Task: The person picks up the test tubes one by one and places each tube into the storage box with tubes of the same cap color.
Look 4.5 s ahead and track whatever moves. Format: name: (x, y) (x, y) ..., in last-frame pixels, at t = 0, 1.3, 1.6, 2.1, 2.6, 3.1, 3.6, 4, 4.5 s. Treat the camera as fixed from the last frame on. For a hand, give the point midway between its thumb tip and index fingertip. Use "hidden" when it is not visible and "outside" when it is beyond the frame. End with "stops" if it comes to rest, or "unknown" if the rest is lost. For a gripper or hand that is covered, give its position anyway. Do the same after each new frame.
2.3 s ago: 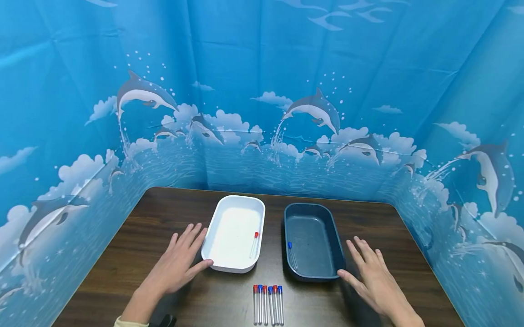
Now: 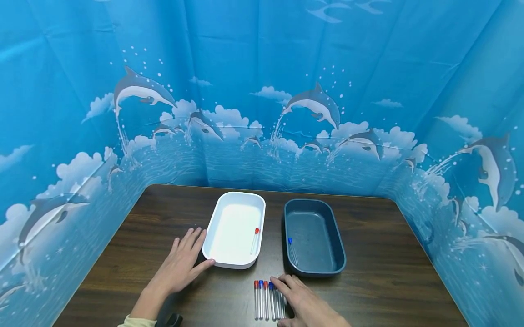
red-capped test tube: (278, 301) (278, 301) (278, 301) (277, 299) (272, 291) (264, 269) (255, 244) (246, 239) (244, 240)
right hand: (264, 301) (265, 298) (264, 298) (264, 297) (260, 289) (253, 267) (244, 241) (236, 237) (234, 240)

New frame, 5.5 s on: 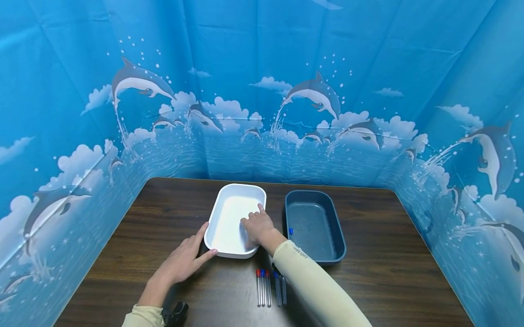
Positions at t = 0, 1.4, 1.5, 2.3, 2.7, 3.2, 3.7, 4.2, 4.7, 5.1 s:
red-capped test tube: (269, 288) (269, 288) (269, 288) (269, 288) (269, 287) (269, 287) (269, 282) (262, 260) (256, 228) (246, 224)
right hand: (238, 235) (247, 238) (248, 242) (255, 288) (255, 287) (255, 287) (255, 279) (250, 258) (245, 227) (236, 223)

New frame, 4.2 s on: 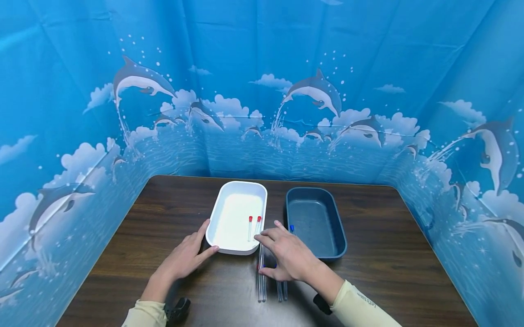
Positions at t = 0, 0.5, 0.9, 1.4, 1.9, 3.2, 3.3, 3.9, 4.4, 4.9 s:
red-capped test tube: (263, 256) (256, 225) (247, 221) (241, 227) (241, 232) stops
right hand: (250, 255) (246, 224) (237, 220) (229, 227) (229, 234) (230, 235) (230, 235) (230, 227) (247, 265) (249, 283)

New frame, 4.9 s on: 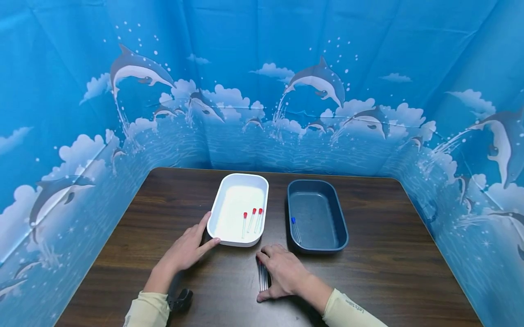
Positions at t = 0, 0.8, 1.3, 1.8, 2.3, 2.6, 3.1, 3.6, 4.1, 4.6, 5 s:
red-capped test tube: (260, 274) (261, 275) (259, 274) (257, 267) (251, 238) (249, 218) (241, 217) (241, 222) stops
right hand: (250, 275) (253, 276) (251, 274) (249, 264) (243, 238) (241, 219) (233, 218) (234, 224) stops

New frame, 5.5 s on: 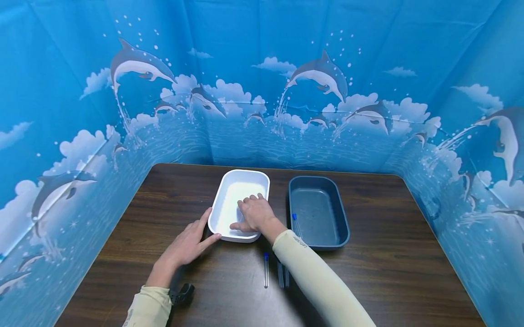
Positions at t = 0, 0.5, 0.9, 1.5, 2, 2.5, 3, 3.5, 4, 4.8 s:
blue-capped test tube: (266, 271) (266, 271) (266, 271) (266, 271) (266, 271) (266, 271) (266, 271) (267, 269) (269, 268) (299, 224)
left hand: (209, 222) (209, 221) (209, 221) (209, 220) (204, 231) (232, 264) (262, 268) (264, 269) (266, 270) (295, 225)
right hand: (229, 214) (234, 207) (265, 207) (327, 221) (334, 228) (336, 231) stops

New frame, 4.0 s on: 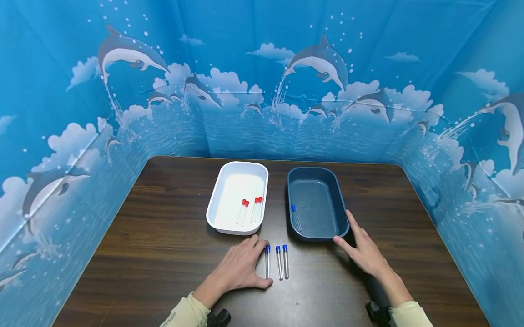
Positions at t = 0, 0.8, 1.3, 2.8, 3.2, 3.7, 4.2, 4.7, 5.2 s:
blue-capped test tube: (268, 262) (298, 217) (307, 208) (307, 217) stops
left hand: (265, 264) (294, 218) (303, 209) (305, 216) (305, 216) (309, 212) (288, 233) (276, 260) (277, 261)

